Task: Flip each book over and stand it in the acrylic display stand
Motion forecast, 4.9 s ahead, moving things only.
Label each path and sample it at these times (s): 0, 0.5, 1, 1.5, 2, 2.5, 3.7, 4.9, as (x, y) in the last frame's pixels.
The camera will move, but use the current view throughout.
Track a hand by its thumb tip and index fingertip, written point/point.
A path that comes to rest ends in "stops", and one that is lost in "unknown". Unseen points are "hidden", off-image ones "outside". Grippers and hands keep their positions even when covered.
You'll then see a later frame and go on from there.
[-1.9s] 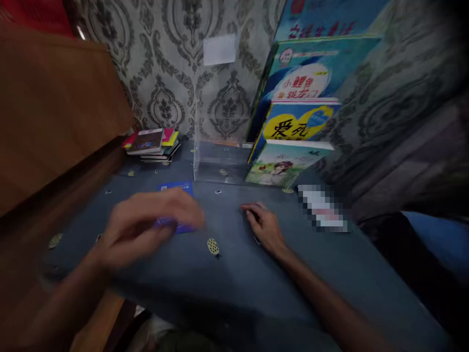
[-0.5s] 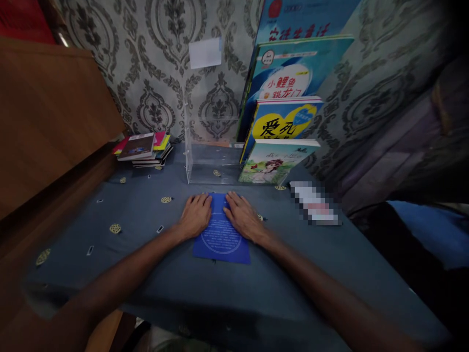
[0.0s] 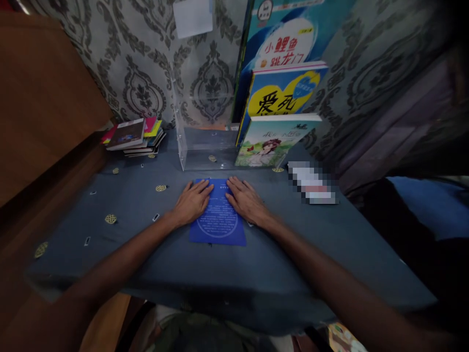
left hand: (208, 197)/(214, 187) (217, 220)/(229, 213) (228, 244)/(247, 245) (197, 192)/(205, 186) (196, 191)/(204, 185) (201, 198)/(204, 186) (200, 197)/(204, 186) (210, 203)/(209, 198)
right hand: (227, 194)/(223, 182) (226, 194)/(223, 182) (227, 195)/(224, 183) (216, 196)/(209, 191) (196, 236)/(186, 233) (214, 263)/(201, 239) (221, 218)/(225, 197) (230, 239)/(227, 217)

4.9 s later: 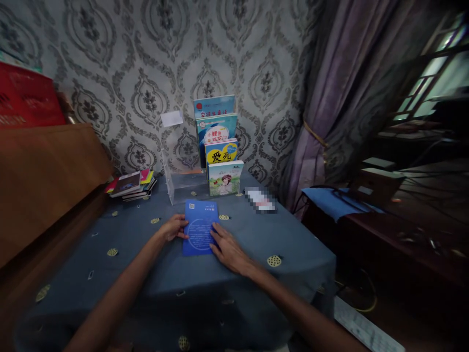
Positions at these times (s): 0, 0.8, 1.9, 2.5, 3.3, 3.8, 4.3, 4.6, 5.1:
thin blue booklet: (201, 228) (214, 202) (224, 196) (224, 218) stops
left hand: (194, 221)/(193, 218) (203, 210)/(204, 205) unknown
right hand: (210, 244)/(208, 231) (232, 211)/(225, 211) (239, 201)/(232, 200) (242, 213)/(242, 218) (208, 207)/(203, 205) (227, 207)/(221, 203) stops

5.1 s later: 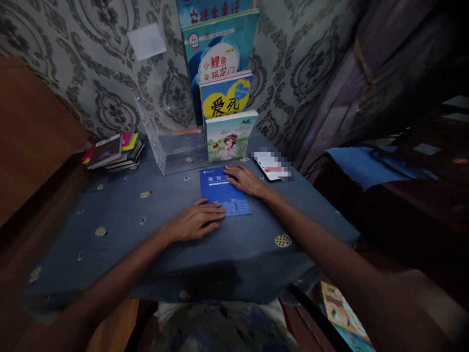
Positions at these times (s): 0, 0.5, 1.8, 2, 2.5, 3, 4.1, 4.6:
thin blue booklet: (224, 191) (225, 191) (224, 193) (225, 192) (225, 197) (233, 202) (240, 136) (232, 130)
left hand: (218, 225)/(229, 217) (228, 195)/(232, 188) (210, 175)/(206, 171) (211, 174)/(206, 171) (212, 178)/(205, 173) (210, 180)/(206, 177) (216, 146)/(219, 146) (215, 135)/(218, 133)
right hand: (226, 179)/(220, 172) (227, 178)/(221, 171) (234, 195)/(230, 183) (234, 195)/(231, 183) (235, 196)/(232, 182) (236, 191)/(236, 180) (260, 140)/(251, 145) (251, 128)/(245, 132)

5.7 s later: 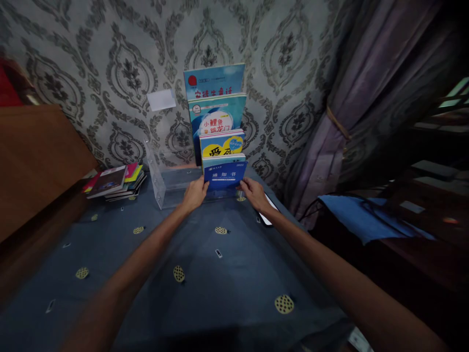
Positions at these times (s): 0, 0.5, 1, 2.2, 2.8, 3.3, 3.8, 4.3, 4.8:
left hand: (208, 182)/(209, 180) (206, 182)/(202, 182) (206, 183)/(203, 180) (206, 186)/(204, 182) (206, 187)/(204, 186) (197, 198)/(201, 193) (130, 199)/(133, 189) (109, 190)/(114, 183) (108, 207)/(113, 201)
right hand: (239, 181)/(237, 186) (241, 180)/(241, 174) (240, 179)/(236, 175) (241, 179)/(236, 176) (243, 181)/(238, 177) (240, 187)/(244, 178) (205, 219)/(205, 213) (198, 222)/(198, 222) (198, 225)/(197, 226)

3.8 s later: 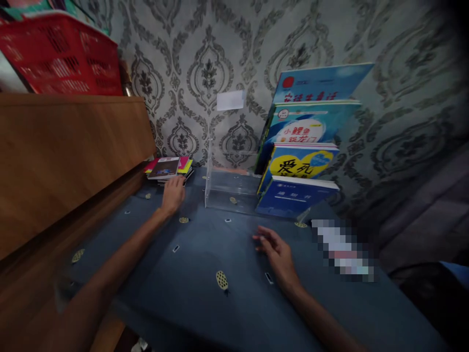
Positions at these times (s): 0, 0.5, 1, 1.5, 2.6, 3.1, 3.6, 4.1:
dark paperback with purple illustrated cover: (164, 168) (165, 167) (166, 177) (169, 207) (207, 251) (215, 260) stops
left hand: (183, 190)/(188, 181) (166, 176)/(171, 171) (165, 192)/(168, 187) (167, 213)/(168, 213) (199, 241)/(200, 224) (202, 229)/(212, 221) (201, 232)/(212, 225) (226, 248)/(235, 239)
right hand: (261, 235)/(257, 227) (253, 236)/(249, 235) (252, 238)/(246, 238) (250, 241)/(245, 238) (249, 243)/(240, 239) (203, 247)/(203, 230) (226, 246)/(231, 228) (239, 241)/(233, 224)

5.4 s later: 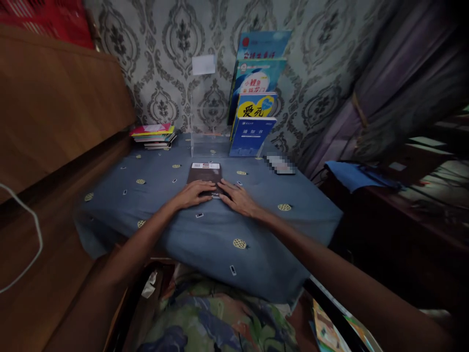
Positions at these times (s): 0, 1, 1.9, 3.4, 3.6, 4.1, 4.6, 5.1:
dark paperback with purple illustrated cover: (204, 178) (207, 180) (210, 178) (217, 194) (218, 198) (218, 170) (221, 154) (221, 175)
left hand: (210, 198)/(217, 189) (187, 188)/(198, 182) (199, 176)/(200, 177) (210, 181)/(213, 175) (211, 184)/(214, 177) (198, 154)/(212, 171) (211, 154)/(209, 150) (208, 166)/(208, 164)
right hand: (218, 195)/(215, 183) (220, 197)/(212, 191) (222, 188)/(215, 190) (236, 216)/(224, 188) (241, 211)/(224, 195) (237, 165)/(229, 166) (230, 134)/(237, 149) (228, 156)/(235, 168)

